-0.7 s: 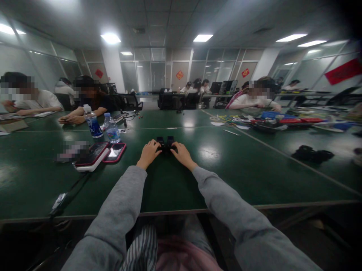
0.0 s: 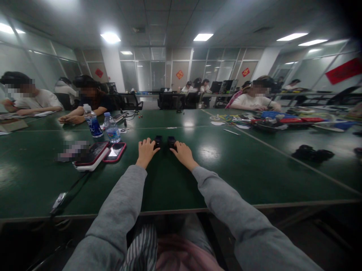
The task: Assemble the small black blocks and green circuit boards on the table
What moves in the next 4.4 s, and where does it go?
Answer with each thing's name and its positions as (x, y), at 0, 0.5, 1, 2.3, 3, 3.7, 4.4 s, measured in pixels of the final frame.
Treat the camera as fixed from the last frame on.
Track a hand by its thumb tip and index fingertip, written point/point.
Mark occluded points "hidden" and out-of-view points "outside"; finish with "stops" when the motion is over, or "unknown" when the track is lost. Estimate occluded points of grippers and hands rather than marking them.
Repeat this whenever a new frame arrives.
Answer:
black rectangular block cover: (158, 141) (154, 141) (154, 141) (157, 141) (158, 135) (150, 141) (151, 140)
left hand: (160, 148)/(155, 145) (158, 148)/(153, 145) (157, 148)/(153, 144) (159, 148)/(155, 146) (159, 143)/(155, 141) (151, 146)/(147, 144) (158, 150)/(160, 145)
right hand: (172, 149)/(175, 147) (171, 150)/(177, 146) (172, 149)/(177, 143) (174, 148)/(178, 144) (179, 147)/(184, 142) (168, 146)/(174, 142) (181, 144)/(180, 142)

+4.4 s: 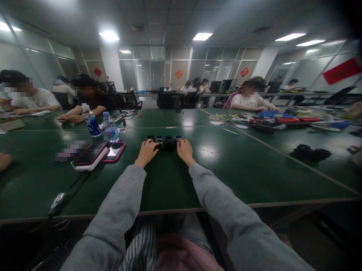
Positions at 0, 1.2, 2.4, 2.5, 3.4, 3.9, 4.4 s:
left hand: (157, 149)/(160, 144) (157, 148)/(157, 141) (158, 150)/(161, 143) (158, 150)/(161, 143) (154, 143)/(155, 140) stops
right hand: (180, 143)/(179, 141) (170, 148)/(168, 142) (179, 142)/(177, 139) (179, 142)/(177, 138) (178, 142)/(177, 139) (172, 145)/(169, 141) (172, 145)/(171, 138)

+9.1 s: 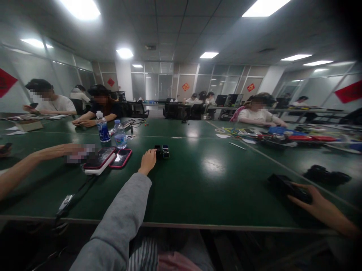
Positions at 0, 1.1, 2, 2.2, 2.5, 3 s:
green circuit board module: (166, 151) (166, 151) (173, 152) (176, 151) stops

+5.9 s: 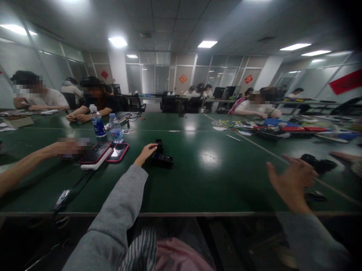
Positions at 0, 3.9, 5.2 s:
black rectangular block cover: (159, 145) (285, 181) (171, 147)
black rectangular block cover: (162, 159) (162, 152) (162, 147)
left hand: (159, 146)/(159, 144) (158, 147)/(159, 144) (165, 155)/(164, 144)

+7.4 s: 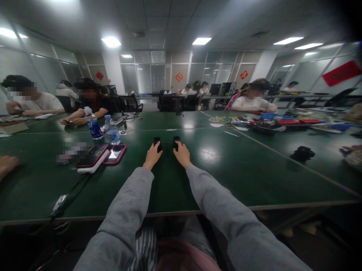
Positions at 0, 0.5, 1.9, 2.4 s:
black rectangular block cover: (176, 142) (174, 134) (167, 144) (167, 144)
black rectangular block cover: (157, 143) (152, 133) (150, 143) (149, 143)
left hand: (162, 151)/(160, 141) (158, 142)/(154, 132) (157, 151)/(153, 141) (158, 150)/(157, 145)
right hand: (175, 149)/(177, 142) (173, 144)/(173, 136) (174, 145)/(173, 139) (176, 146)/(176, 143)

